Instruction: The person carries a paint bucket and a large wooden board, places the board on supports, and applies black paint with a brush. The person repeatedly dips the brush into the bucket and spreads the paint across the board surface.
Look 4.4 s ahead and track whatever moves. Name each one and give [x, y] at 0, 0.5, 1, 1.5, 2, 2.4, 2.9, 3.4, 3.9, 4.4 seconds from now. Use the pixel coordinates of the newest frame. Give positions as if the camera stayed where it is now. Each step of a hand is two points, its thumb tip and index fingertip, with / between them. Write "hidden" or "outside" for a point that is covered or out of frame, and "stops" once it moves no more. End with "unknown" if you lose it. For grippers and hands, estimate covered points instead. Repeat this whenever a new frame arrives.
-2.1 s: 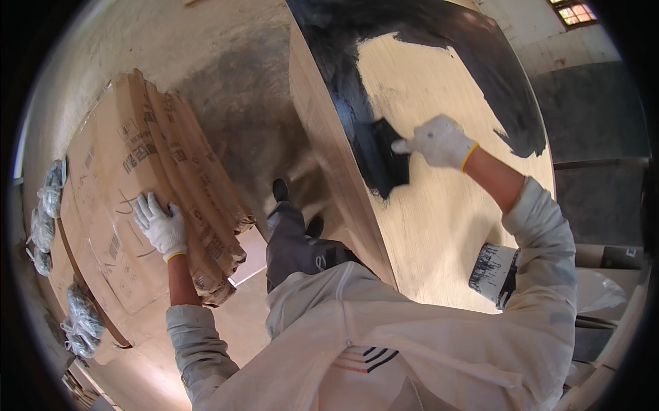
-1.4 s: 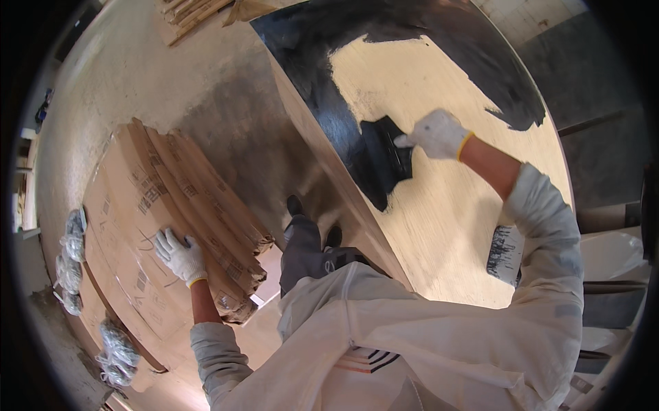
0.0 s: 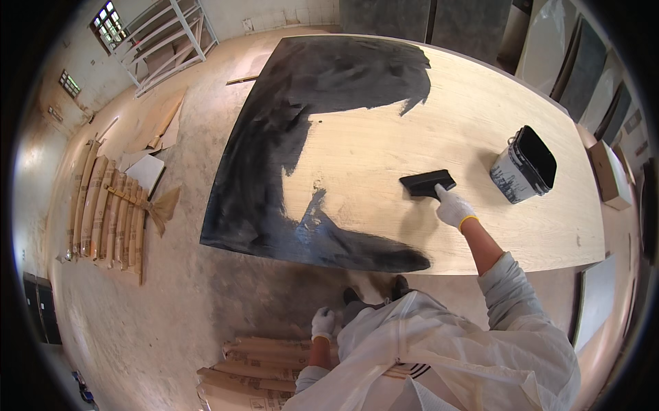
wide black paint brush: [428, 184] [316, 160] [303, 118] [276, 161] [283, 168] [252, 188] [237, 195] [242, 212] [302, 168] [294, 180]
left hand: [330, 309]/[327, 307] [318, 333]/[316, 332] [325, 348]/[324, 347] [313, 333]/[310, 331] [318, 338]/[317, 337] [321, 330]/[319, 327] [318, 332]/[315, 330] [321, 337]/[318, 335] [317, 328]/[315, 325] [316, 314]/[314, 311]
right hand: [439, 205]/[434, 185] [345, 164]/[336, 156] [312, 119]/[307, 114] [296, 165]/[280, 167] [312, 152]/[298, 151] [279, 171]/[265, 174] [262, 176]/[249, 179] [253, 194]/[245, 196] [324, 155]/[310, 162] [319, 161]/[305, 170]

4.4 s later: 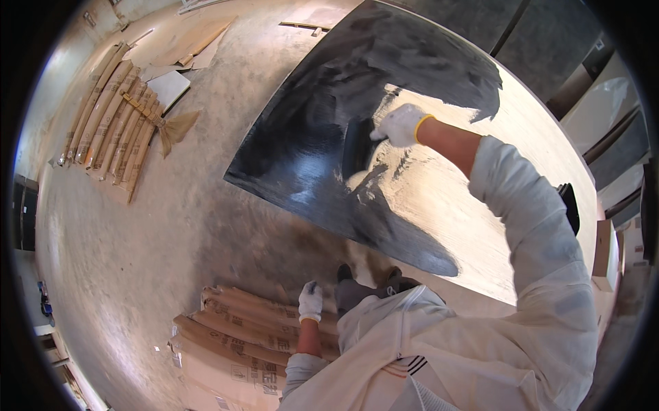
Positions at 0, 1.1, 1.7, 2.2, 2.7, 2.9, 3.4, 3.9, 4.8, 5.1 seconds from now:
wide black paint brush: [358, 146] [376, 143] [378, 178] [468, 205] [579, 215] [561, 214] [552, 209] [584, 234] [604, 264] [569, 213]
white bucket of black paint: [568, 206] [568, 206] [568, 206] [568, 206] [568, 206] [568, 206] [558, 216] [572, 231] [582, 269] [579, 267]
left hand: [319, 287]/[316, 283] [320, 284]/[316, 279] [320, 286]/[316, 282] [356, 284]/[353, 285] [525, 254]/[516, 242] [543, 233]/[526, 227] [550, 217]/[543, 214] [568, 232]/[563, 227] [581, 277]/[576, 276] [546, 277]/[540, 274]
right hand: [394, 138]/[373, 140] [407, 147]/[395, 145] [418, 176]/[404, 174] [491, 216]/[482, 208] [582, 233]/[582, 223] [569, 226]/[566, 224] [558, 219]/[557, 216] [587, 249]/[583, 240] [604, 284]/[608, 275] [573, 232]/[575, 222]

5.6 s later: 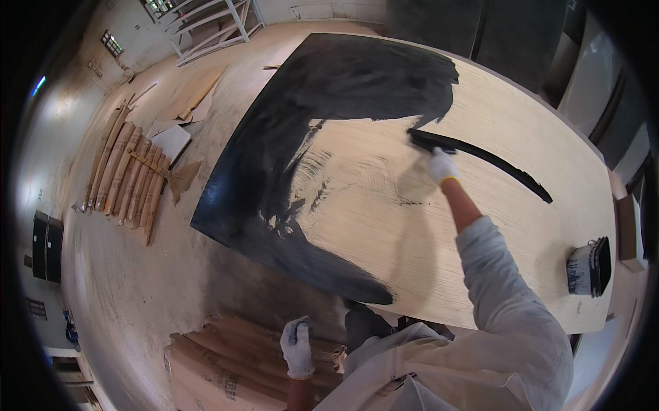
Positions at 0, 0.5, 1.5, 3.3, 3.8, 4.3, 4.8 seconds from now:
wide black paint brush: [428, 143] [401, 118] [474, 154] [395, 156] [361, 170] [384, 178] [416, 146]
left hand: [306, 319]/[310, 313] [308, 323]/[311, 321] [346, 325]/[347, 328] [333, 350]/[335, 350] stops
right hand: [442, 152]/[446, 154] [399, 128]/[402, 131] [478, 168]/[474, 168] [417, 175]/[409, 161] [394, 174]/[380, 165] [420, 181]/[406, 174] [443, 161]/[433, 146]

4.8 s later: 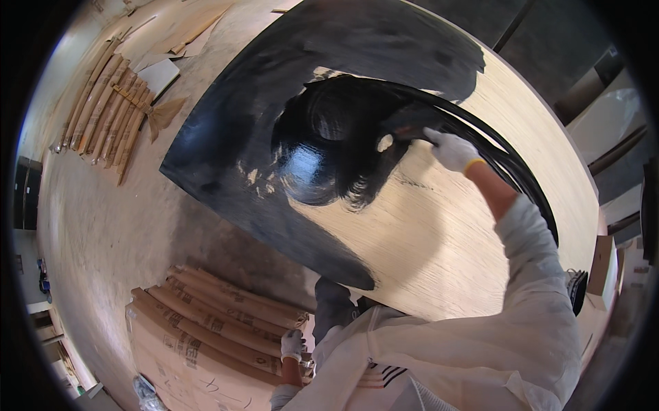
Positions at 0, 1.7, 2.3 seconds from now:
wide black paint brush: [408, 124] [338, 93] [351, 94]
right hand: [436, 146]/[427, 128] [355, 100]/[345, 91] [376, 110]/[365, 101]

